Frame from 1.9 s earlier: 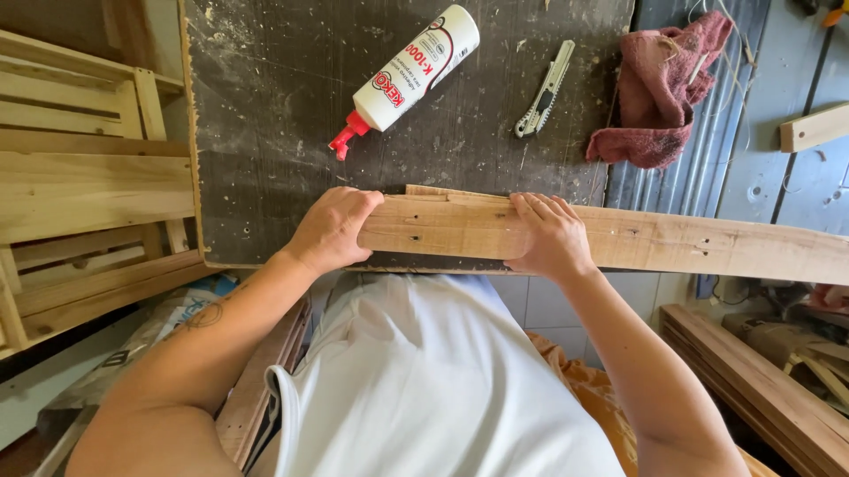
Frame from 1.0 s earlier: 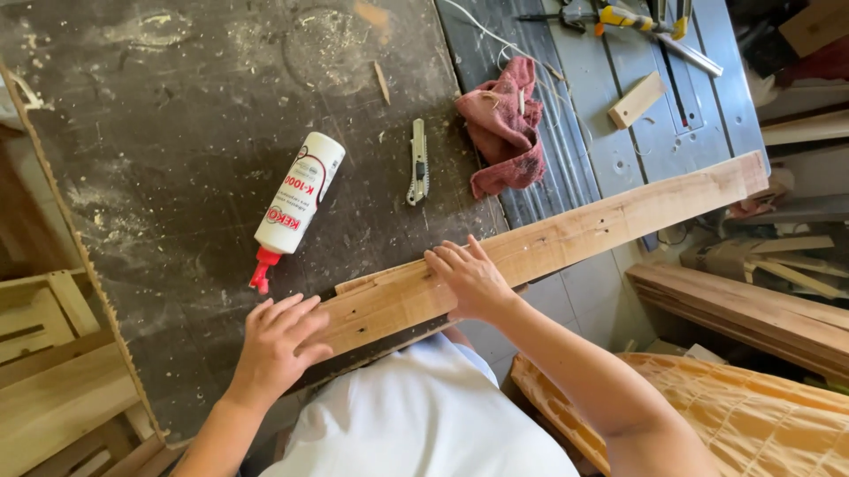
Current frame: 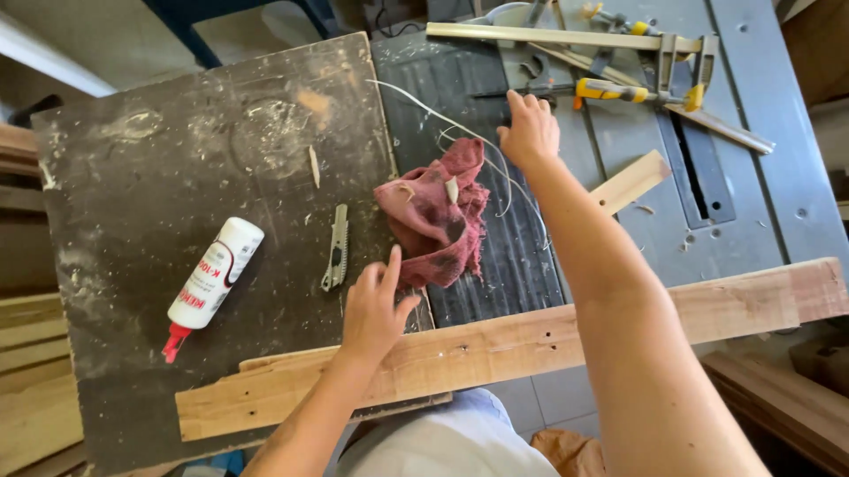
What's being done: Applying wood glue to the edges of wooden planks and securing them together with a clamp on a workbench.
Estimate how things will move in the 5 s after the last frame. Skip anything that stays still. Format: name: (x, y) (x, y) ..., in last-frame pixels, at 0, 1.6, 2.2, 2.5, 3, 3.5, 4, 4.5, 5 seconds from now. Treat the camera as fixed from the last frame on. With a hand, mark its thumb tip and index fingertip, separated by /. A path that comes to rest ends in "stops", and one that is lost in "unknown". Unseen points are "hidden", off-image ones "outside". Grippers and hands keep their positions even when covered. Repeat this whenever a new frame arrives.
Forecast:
small black bar clamp with orange pads: (533, 87) hidden (549, 138) (471, 161) (332, 369) (256, 447) outside (306, 464) (279, 453)
left hand: (416, 301)/(396, 254) (317, 410)/(307, 402) (383, 365)/(378, 359) (381, 368)/(376, 360) (335, 382)/(332, 370) (240, 458)/(237, 443) outside outside (278, 467)/(266, 452)

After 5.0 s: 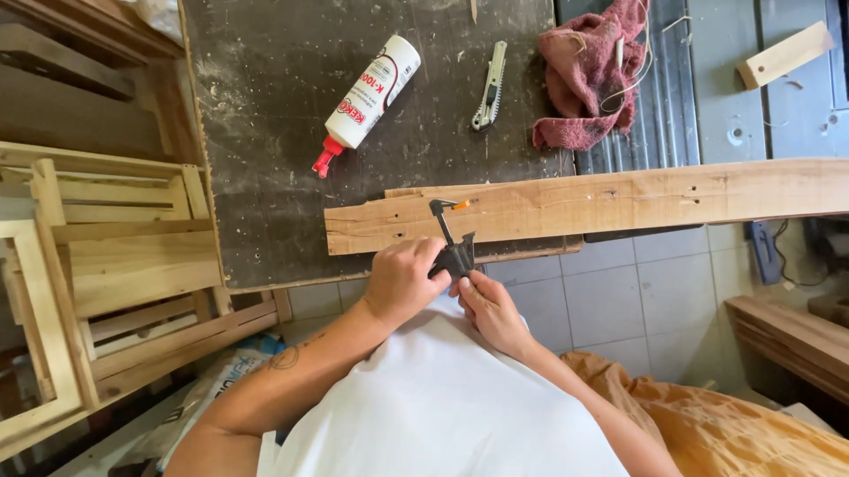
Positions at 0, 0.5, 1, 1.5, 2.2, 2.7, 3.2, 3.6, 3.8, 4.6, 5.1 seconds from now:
small black bar clamp with orange pads: (454, 249) (435, 245) (439, 232) (445, 235) (454, 242) (454, 248) (452, 248) (453, 249) (452, 249) (453, 250) (453, 236)
left hand: (444, 268)/(441, 247) (419, 260)/(425, 243) (423, 249)/(426, 232) (428, 253)/(430, 241) (437, 268)/(441, 258) (445, 282)/(439, 257) (437, 278)/(430, 264) (438, 289)/(429, 261) (429, 272)/(427, 262) (433, 281)/(419, 266) (415, 294)/(406, 265)
right hand: (468, 278)/(456, 295) (448, 282)/(435, 296) (449, 277)/(436, 289) (452, 278)/(441, 288) (456, 275)/(444, 285) (458, 282)/(448, 291) (456, 282)/(448, 292) (456, 282)/(448, 293) (456, 282)/(448, 293) (456, 282)/(452, 292) (422, 291)/(423, 253)

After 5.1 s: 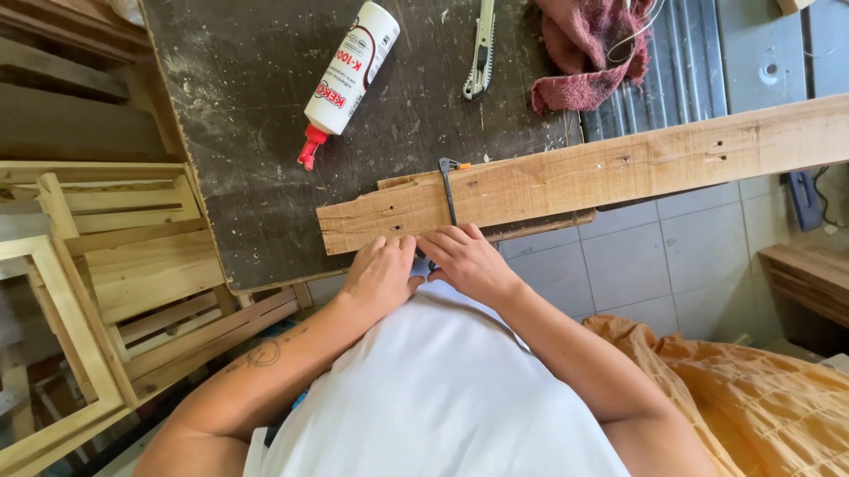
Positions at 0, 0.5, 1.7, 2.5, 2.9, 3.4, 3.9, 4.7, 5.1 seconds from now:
left hand: (419, 282)/(406, 253) (415, 275)/(403, 255) (417, 274)/(405, 254) (364, 256)/(352, 198) (360, 255)/(352, 199) (355, 253)/(353, 197) (446, 281)/(420, 248) (430, 258)/(425, 253) (404, 259)/(372, 207)
right hand: (424, 281)/(420, 242) (418, 281)/(416, 248) (418, 279)/(416, 249) (537, 234)/(524, 157) (537, 229)/(526, 155) (578, 223)/(571, 144) (496, 256)/(506, 219) (456, 272)/(462, 286) (521, 234)/(518, 238)

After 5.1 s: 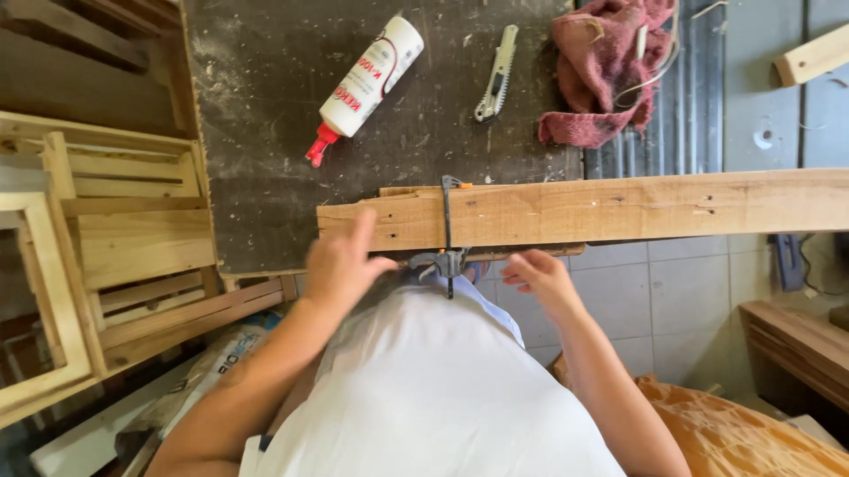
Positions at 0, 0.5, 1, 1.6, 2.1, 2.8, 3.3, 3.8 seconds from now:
long light wooden plank: (626, 208) (637, 206) (649, 205) (354, 1) (220, 25) (239, 53) (244, 20) (244, 20)
small black bar clamp with orange pads: (448, 248) (447, 247) (436, 257) (297, 244) (269, 224) (257, 201) stops
left hand: (396, 267)/(373, 213) (332, 237)/(316, 222) (314, 247)/(308, 235) (252, 323)/(250, 324) (260, 338)/(257, 338) (232, 312)/(231, 312) (200, 296)/(188, 298) (337, 277)/(332, 257)
right hand: (513, 258)/(509, 261) (623, 228)/(616, 235) (628, 223)/(632, 232) (355, 33)/(360, 42) (235, 31)/(241, 34) (260, 43)/(268, 53) (329, 243)/(330, 246) (449, 280)/(449, 287)

